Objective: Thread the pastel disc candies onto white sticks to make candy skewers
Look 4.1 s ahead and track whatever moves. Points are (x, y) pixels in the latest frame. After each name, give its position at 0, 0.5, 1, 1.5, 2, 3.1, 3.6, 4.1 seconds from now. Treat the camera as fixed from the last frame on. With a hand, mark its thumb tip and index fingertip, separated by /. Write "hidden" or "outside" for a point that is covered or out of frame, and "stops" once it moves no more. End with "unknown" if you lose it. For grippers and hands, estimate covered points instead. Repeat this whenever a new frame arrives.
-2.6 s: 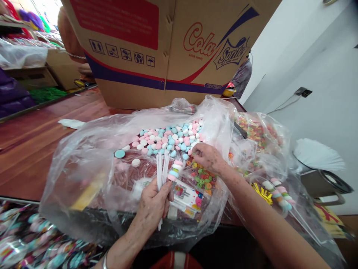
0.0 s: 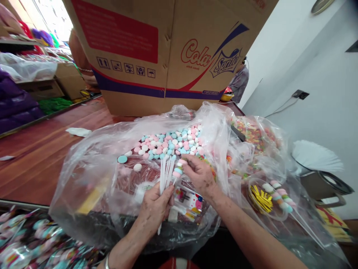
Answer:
right hand: (183, 164)/(179, 157) (192, 146)/(188, 147) (192, 159)/(186, 157) (186, 159)/(184, 157) (187, 154)/(187, 153) (184, 156)/(180, 152) (182, 159)/(177, 156) (179, 163)/(171, 158)

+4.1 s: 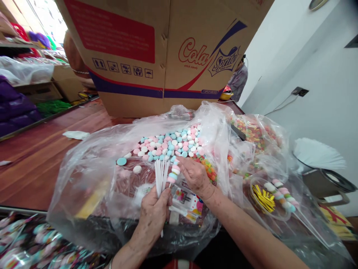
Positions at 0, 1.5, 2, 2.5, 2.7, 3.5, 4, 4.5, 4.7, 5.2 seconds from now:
bundle of white sticks: (161, 181) (160, 184) (159, 183) (158, 182) (159, 183) (155, 184) (154, 185) (148, 188) (151, 183) (154, 182)
pastel candy skewer: (174, 173) (212, 159) (291, 185) (285, 189) (281, 191) stops
right hand: (179, 165)/(171, 159) (210, 162)/(212, 147) (291, 185)/(285, 180) (243, 161)/(237, 160) (188, 175)/(186, 178) (172, 154)/(163, 149) (157, 161)/(154, 160) unknown

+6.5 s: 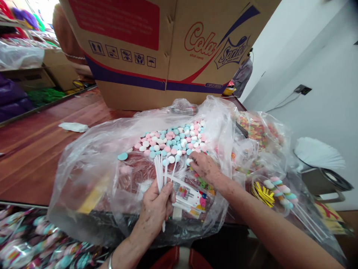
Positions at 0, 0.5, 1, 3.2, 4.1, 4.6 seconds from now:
pastel candy skewer: (173, 172) (174, 172) (176, 170) (176, 179) (177, 176) (178, 176)
right hand: (193, 163)/(190, 162) (195, 159)/(192, 158) (190, 164)/(185, 164) (180, 180)/(167, 180) (195, 161)/(195, 166) (193, 168)/(189, 168)

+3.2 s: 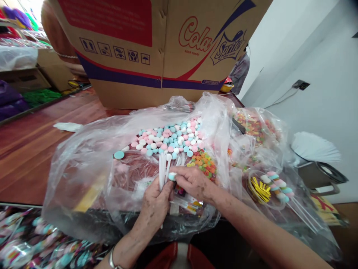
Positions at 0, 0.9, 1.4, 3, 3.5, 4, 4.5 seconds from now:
right hand: (176, 177)/(164, 177) (192, 158)/(192, 163) (190, 166)/(186, 166) (188, 158)/(182, 153) (190, 158)/(186, 157) (192, 149)/(188, 149) (189, 153)/(186, 155)

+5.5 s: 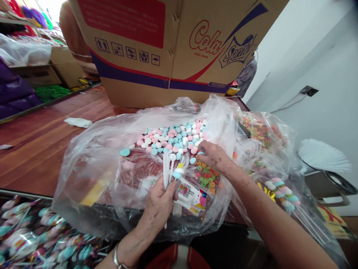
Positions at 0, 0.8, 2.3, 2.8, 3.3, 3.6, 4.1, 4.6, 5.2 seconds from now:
right hand: (200, 156)/(197, 153) (197, 163)/(190, 162) (187, 167)/(176, 160) (195, 153)/(188, 148) (199, 156)/(196, 156) (199, 158)/(194, 156) (191, 160)/(187, 157) (191, 162)/(185, 160) (191, 165)/(183, 161)

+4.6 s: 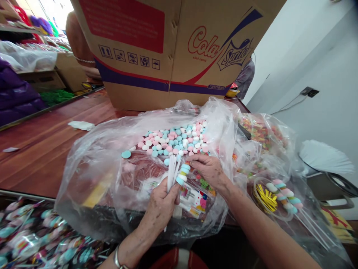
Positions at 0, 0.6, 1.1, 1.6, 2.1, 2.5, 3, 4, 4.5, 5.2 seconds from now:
bundle of white sticks: (172, 176) (169, 176) (160, 173) (162, 174) (164, 173) (165, 173) (165, 173) (166, 172) (167, 173) (170, 173)
pastel candy skewer: (183, 175) (182, 176) (174, 169) (176, 169) (178, 169) (178, 169) (179, 170) (180, 169) (180, 171) (183, 172)
orange ring candy: (188, 162) (186, 164) (176, 156) (179, 157) (181, 158) (182, 158) (183, 159) (184, 157) (184, 159) (188, 161)
left hand: (180, 183)/(179, 189) (180, 182)/(176, 193) (171, 179)/(170, 190) (173, 179)/(172, 190) (175, 179)/(172, 189) (176, 180)/(173, 189) (176, 181)/(174, 189) (176, 180)/(174, 190) (177, 180)/(173, 192) (179, 182)/(175, 193)
right hand: (191, 163)/(185, 162) (190, 166)/(183, 162) (177, 162)/(175, 160) (195, 154)/(192, 151) (198, 156)/(195, 153) (195, 157)/(193, 155) (191, 162)/(186, 159) (196, 154)/(192, 151) (192, 161)/(186, 159) (191, 155)/(188, 151)

